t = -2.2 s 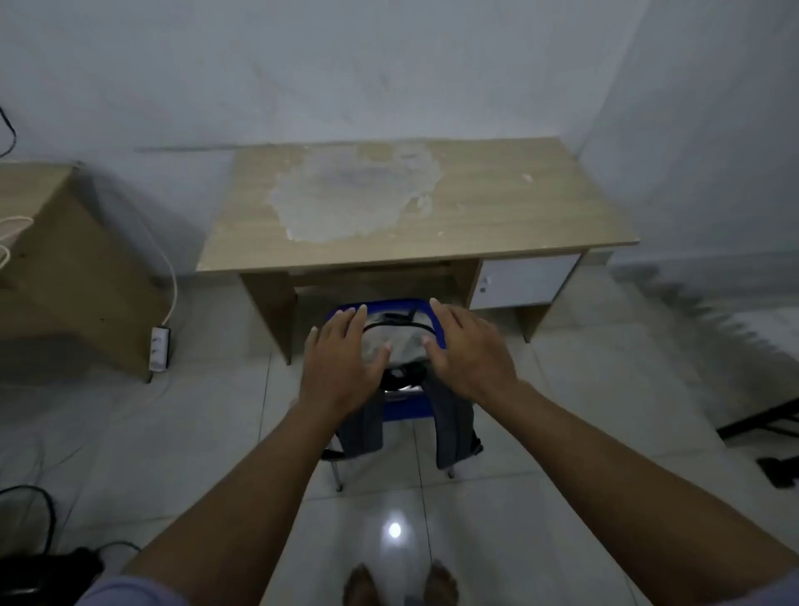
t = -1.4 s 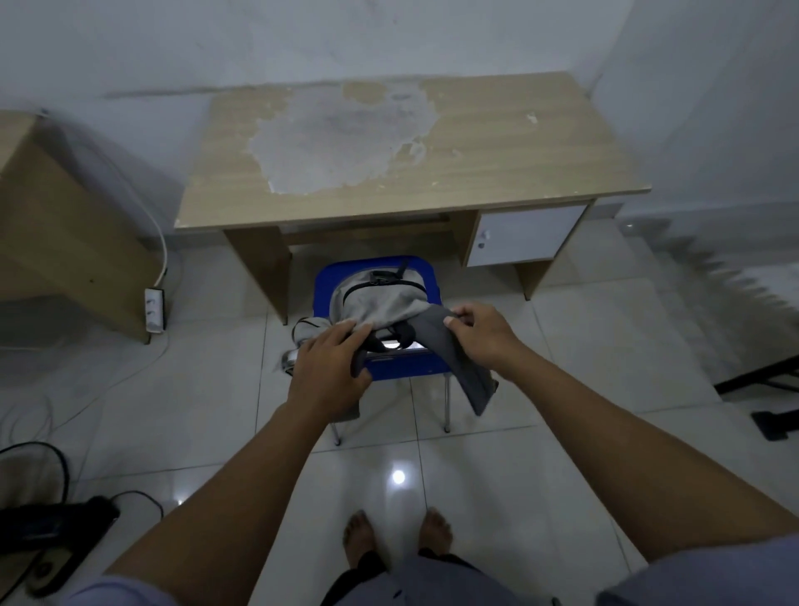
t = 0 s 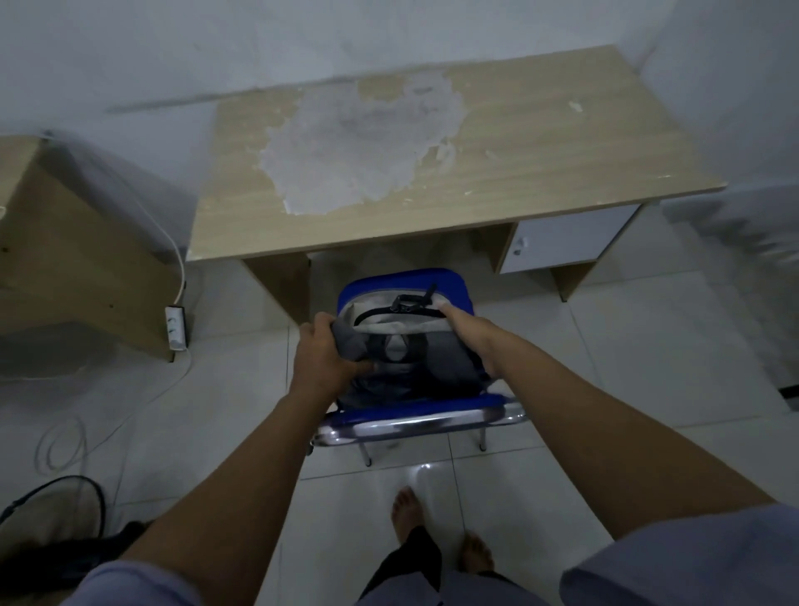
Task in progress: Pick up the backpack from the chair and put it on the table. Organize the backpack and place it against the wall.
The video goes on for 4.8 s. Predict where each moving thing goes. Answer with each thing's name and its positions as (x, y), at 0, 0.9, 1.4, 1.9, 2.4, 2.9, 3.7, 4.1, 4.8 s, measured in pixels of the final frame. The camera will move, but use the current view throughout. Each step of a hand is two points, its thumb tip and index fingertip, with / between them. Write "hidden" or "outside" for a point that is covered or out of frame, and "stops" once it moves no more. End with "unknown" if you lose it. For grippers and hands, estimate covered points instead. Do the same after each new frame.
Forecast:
gray backpack: (402, 344) (403, 355) (443, 309) (644, 179) (749, 23) outside (643, 24) (638, 60) (604, 72)
left hand: (378, 369)/(343, 330) (374, 331)/(363, 346) (401, 275)/(391, 295) (564, 127)/(554, 158) outside outside outside/(577, 30) outside/(594, 40) (568, 24)/(559, 34)
right hand: (432, 302)/(447, 333) (431, 297)/(437, 333) (499, 295)/(494, 299) (719, 129)/(714, 153) outside outside outside/(681, 0) outside/(671, 49) (637, 4)/(632, 14)

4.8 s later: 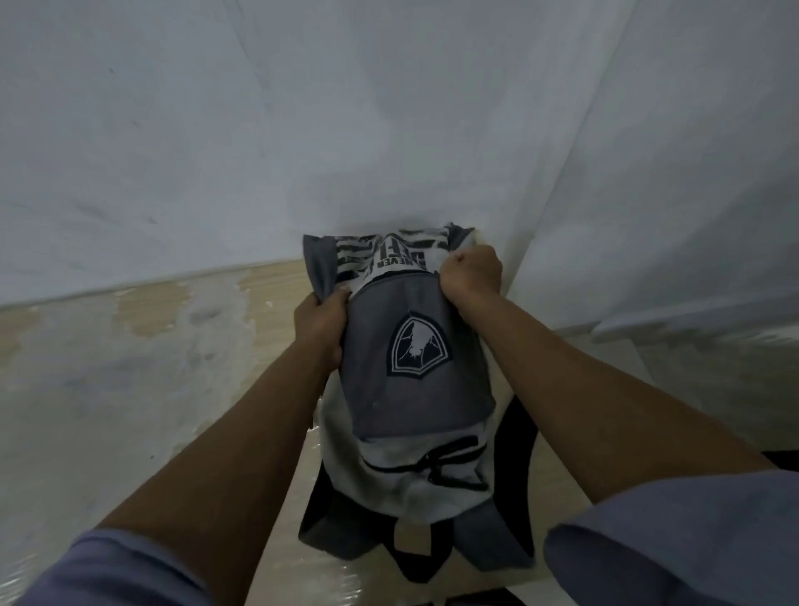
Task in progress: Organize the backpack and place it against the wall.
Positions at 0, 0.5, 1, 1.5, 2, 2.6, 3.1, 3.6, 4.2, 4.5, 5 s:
gray backpack: (407, 369) (406, 353) (400, 350) (393, 354) (391, 356) (400, 355) (404, 350) (418, 342) stops
left hand: (350, 291)/(347, 293) (337, 300)/(283, 312) (473, 310)/(429, 281) (451, 308)/(410, 290) (418, 285)/(424, 298) (455, 293)/(425, 272) (353, 284)/(343, 285) (298, 360)/(308, 379) (312, 323)/(313, 325) (324, 302)/(324, 308) (301, 259)/(304, 280)
right hand: (456, 256)/(458, 257) (441, 274)/(434, 275) (516, 354)/(520, 358) (517, 347)/(518, 355) (480, 268)/(487, 274) (479, 246)/(469, 275) (411, 243)/(421, 235) (311, 344)/(336, 307) (338, 298)/(339, 297) (337, 289)/(344, 284) (342, 308)/(349, 287)

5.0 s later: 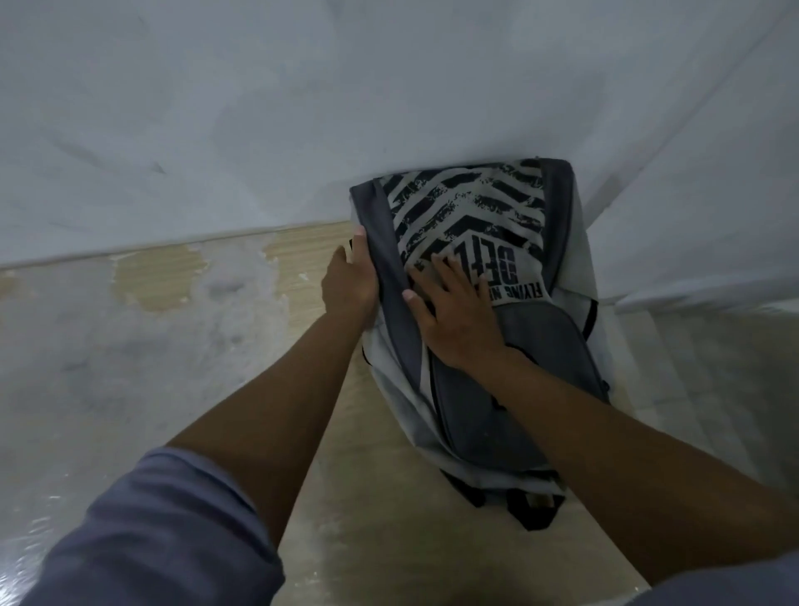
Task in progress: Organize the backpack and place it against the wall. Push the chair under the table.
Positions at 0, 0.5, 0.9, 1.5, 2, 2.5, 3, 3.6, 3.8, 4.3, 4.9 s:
left hand: (358, 227)/(350, 250) (395, 288)/(380, 256) (300, 564)/(277, 490) outside outside outside outside outside outside outside outside
right hand: (411, 291)/(413, 264) (436, 315)/(444, 275) (406, 523)/(410, 451) outside outside outside outside outside outside outside outside

